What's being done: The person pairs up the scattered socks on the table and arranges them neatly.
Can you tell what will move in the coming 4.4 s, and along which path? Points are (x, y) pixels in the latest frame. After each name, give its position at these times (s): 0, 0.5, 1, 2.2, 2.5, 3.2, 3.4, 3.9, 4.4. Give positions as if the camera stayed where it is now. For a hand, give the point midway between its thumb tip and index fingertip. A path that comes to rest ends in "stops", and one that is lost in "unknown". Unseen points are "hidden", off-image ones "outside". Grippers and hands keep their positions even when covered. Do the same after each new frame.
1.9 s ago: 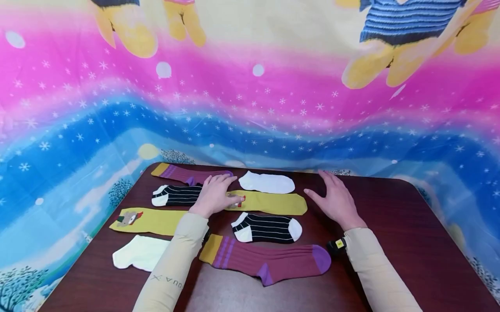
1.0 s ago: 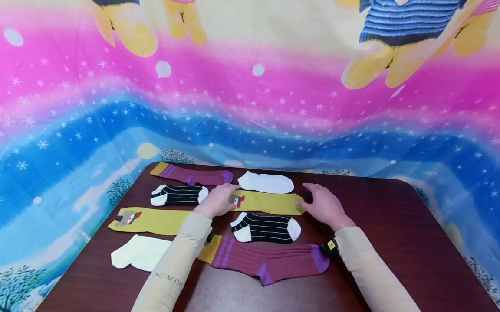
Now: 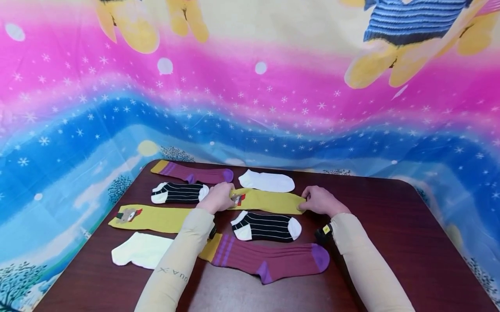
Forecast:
yellow sock with bear picture: (267, 201) (268, 201) (270, 196) (299, 170) (307, 165) (329, 166) (336, 165) (346, 164) (353, 164)
left hand: (237, 201) (236, 201) (239, 196) (260, 173) (268, 169) (290, 168) (296, 167) (305, 166) (311, 166)
right hand: (303, 205) (305, 207) (308, 197) (341, 173) (351, 168) (373, 168) (380, 166) (391, 164) (396, 162)

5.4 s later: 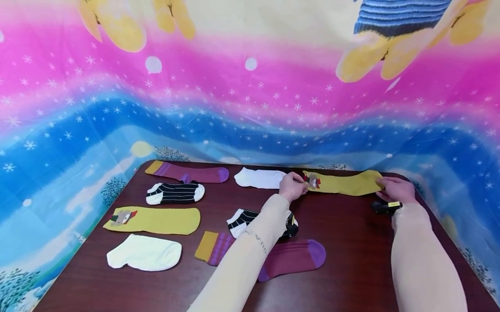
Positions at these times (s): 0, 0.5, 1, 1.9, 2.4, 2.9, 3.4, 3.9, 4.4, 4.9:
left hand: (310, 184) (320, 187) (321, 182) (319, 170) (312, 171) (303, 174) unknown
right hand: (379, 178) (388, 180) (396, 178) (388, 158) (371, 155) (349, 162) unknown

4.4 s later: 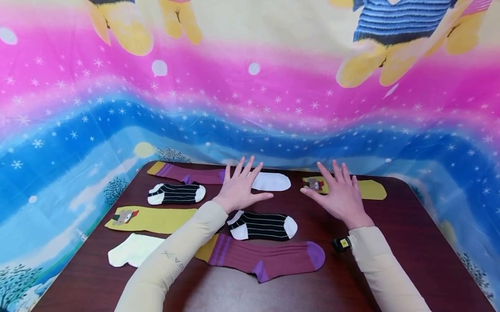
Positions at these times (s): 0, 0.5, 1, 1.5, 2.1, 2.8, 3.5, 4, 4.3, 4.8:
left hand: (270, 178) (262, 181) (257, 183) (251, 186) (247, 189) (231, 183) (208, 184) (189, 175) (180, 178) (158, 199)

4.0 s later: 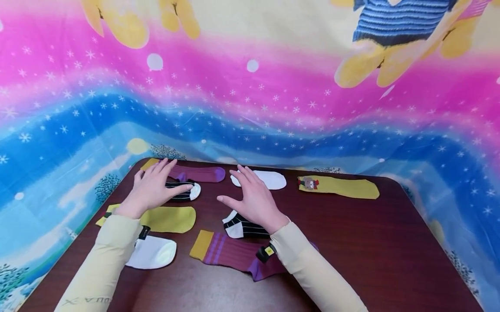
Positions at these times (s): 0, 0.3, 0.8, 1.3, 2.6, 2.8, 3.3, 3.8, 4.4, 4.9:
yellow sock with bear picture: (150, 218) (150, 218) (150, 218) (150, 218) (153, 218) (153, 217) (155, 215) (160, 210) (163, 199) (167, 193)
left hand: (184, 173) (175, 176) (152, 197) (137, 208) (130, 213) (128, 214) (122, 214) (125, 202) (131, 188) (132, 182)
right hand: (227, 185) (217, 190) (204, 204) (194, 208) (196, 210) (196, 213) (197, 216) (199, 216) (197, 212) (205, 200)

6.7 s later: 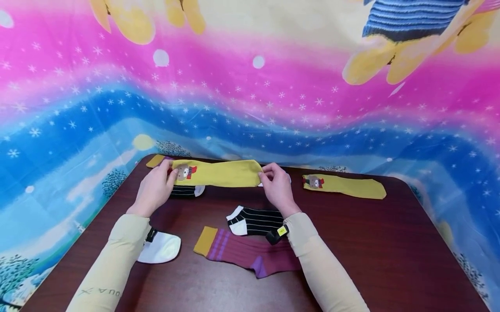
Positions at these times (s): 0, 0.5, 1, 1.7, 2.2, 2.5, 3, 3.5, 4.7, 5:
yellow sock with bear picture: (216, 173) (228, 172) (238, 171) (251, 170) (260, 168) (265, 168) (274, 169) (286, 169) (319, 171) (326, 172)
left hand: (178, 169) (189, 168) (199, 167) (212, 166) (220, 169) (224, 169) (234, 171) (245, 172) (278, 176) (285, 178)
right hand: (262, 172) (274, 170) (283, 167) (294, 166) (304, 166) (309, 166) (319, 166) (333, 166) (365, 164) (372, 164)

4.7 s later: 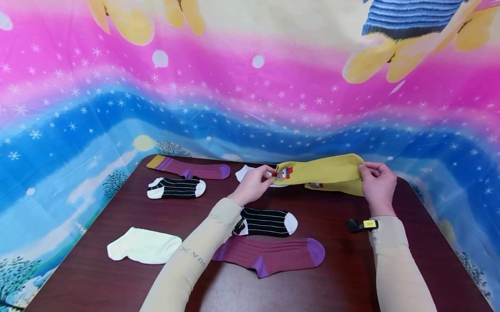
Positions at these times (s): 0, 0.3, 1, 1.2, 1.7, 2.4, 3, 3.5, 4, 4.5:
yellow sock with bear picture: (320, 171) (327, 171) (347, 166) (349, 165) (352, 173) (350, 178) (348, 183) stops
left hand: (278, 176) (285, 177) (304, 175) (307, 174) (313, 178) (313, 183) (312, 184) (313, 184) (314, 176) (315, 170)
right hand: (366, 163) (372, 163) (394, 155) (397, 155) (398, 163) (396, 168) (393, 179) unknown

